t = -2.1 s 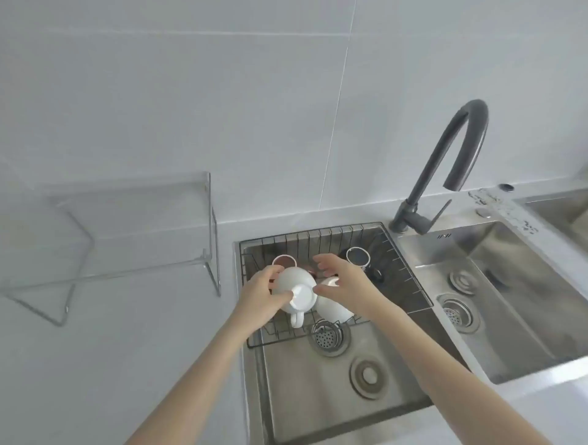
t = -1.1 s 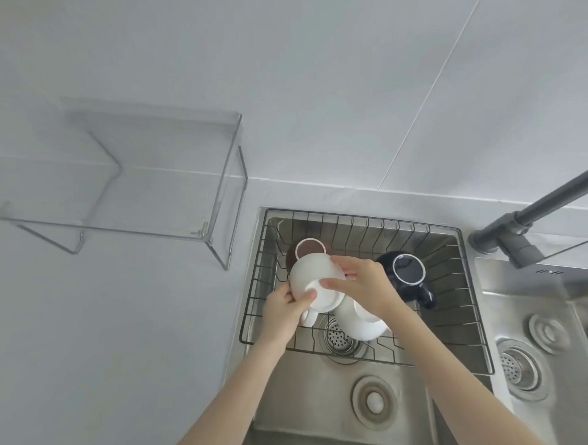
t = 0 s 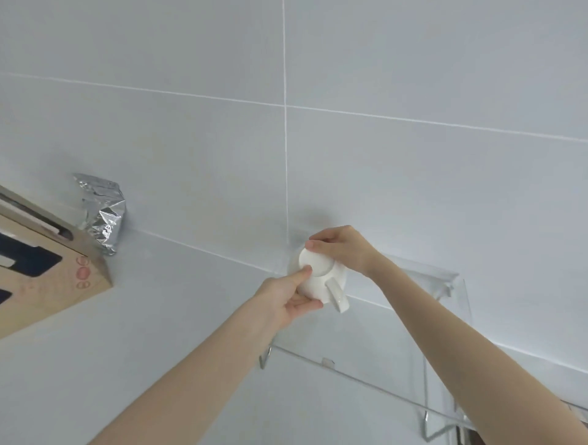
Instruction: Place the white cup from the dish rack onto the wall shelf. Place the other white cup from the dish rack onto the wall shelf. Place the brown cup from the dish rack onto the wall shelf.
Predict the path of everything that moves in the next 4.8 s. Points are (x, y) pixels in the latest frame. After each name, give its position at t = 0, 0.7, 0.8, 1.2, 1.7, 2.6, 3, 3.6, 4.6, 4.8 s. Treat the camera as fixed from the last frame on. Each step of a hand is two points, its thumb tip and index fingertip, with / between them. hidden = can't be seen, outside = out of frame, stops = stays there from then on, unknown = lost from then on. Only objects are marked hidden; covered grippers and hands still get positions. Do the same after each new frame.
white cup: (322, 273) (316, 264) (317, 261) (310, 256) stops
white cup: outside outside outside outside outside (565, 413) (433, 301) (413, 291) stops
left hand: (319, 271)/(315, 286) (312, 253)/(304, 266) (313, 250)/(304, 263) (390, 308)/(389, 295) outside outside/(584, 390) (486, 331)/(427, 291) (448, 298)/(406, 282) outside outside/(500, 413)
right hand: (306, 247)/(306, 249) (306, 234)/(320, 241) (312, 233)/(320, 246) (434, 267)/(419, 265) outside outside (468, 287)/(507, 310) (432, 270)/(431, 274) outside outside

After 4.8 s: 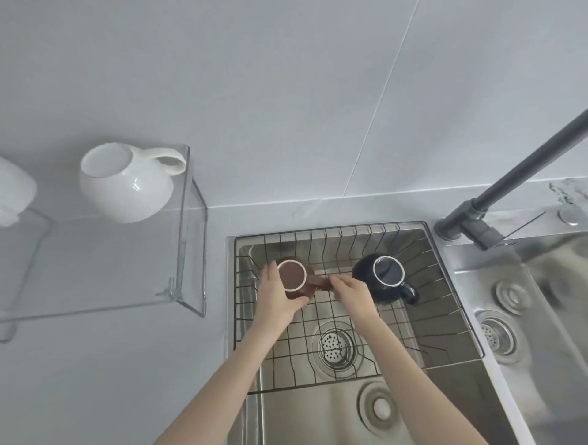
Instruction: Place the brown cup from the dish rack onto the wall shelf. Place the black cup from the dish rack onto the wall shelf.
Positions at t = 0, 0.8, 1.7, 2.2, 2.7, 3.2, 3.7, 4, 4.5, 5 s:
brown cup: (293, 279) (256, 236) outside outside outside stops
black cup: (380, 277) (380, 277) (380, 277) (380, 277) (380, 277) (383, 281) (384, 277) (367, 264) (167, 221) (96, 249)
left hand: (313, 300)/(276, 260) (271, 268)/(236, 219) outside outside (95, 276)/(68, 194) (379, 306)/(358, 255) (392, 302)/(373, 254) (386, 283)/(357, 243) (199, 249)/(132, 195) (108, 267)/(55, 235)
right hand: (332, 279)/(323, 279) (323, 233)/(312, 224) outside outside (180, 228)/(163, 208) (420, 294)/(411, 290) (419, 303)/(408, 295) (416, 272)/(404, 261) (258, 223)/(220, 221) (181, 244)/(149, 210)

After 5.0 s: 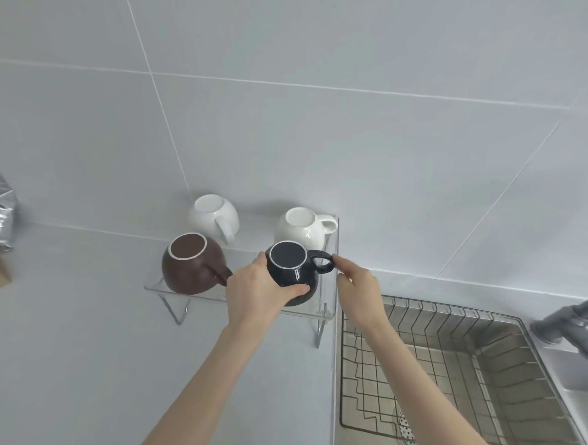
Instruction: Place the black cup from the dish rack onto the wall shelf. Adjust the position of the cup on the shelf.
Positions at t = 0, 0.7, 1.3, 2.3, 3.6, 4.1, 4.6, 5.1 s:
white cup: (213, 217) (213, 217) (213, 217) (213, 217) (208, 217) (206, 217) (200, 218) (200, 218)
left hand: (310, 283)/(277, 256) (271, 278)/(281, 265) (247, 261)/(267, 259) (262, 208)/(283, 219) (171, 193)/(200, 201) (170, 194)/(196, 202) (148, 222)/(187, 231) (140, 236)/(172, 237)
right hand: (348, 280)/(327, 253) (349, 269)/(325, 257) (357, 292)/(328, 278) (352, 225)/(333, 221) (248, 209)/(234, 217) (245, 208)/(243, 215) (227, 262)/(223, 264) (229, 249)/(224, 249)

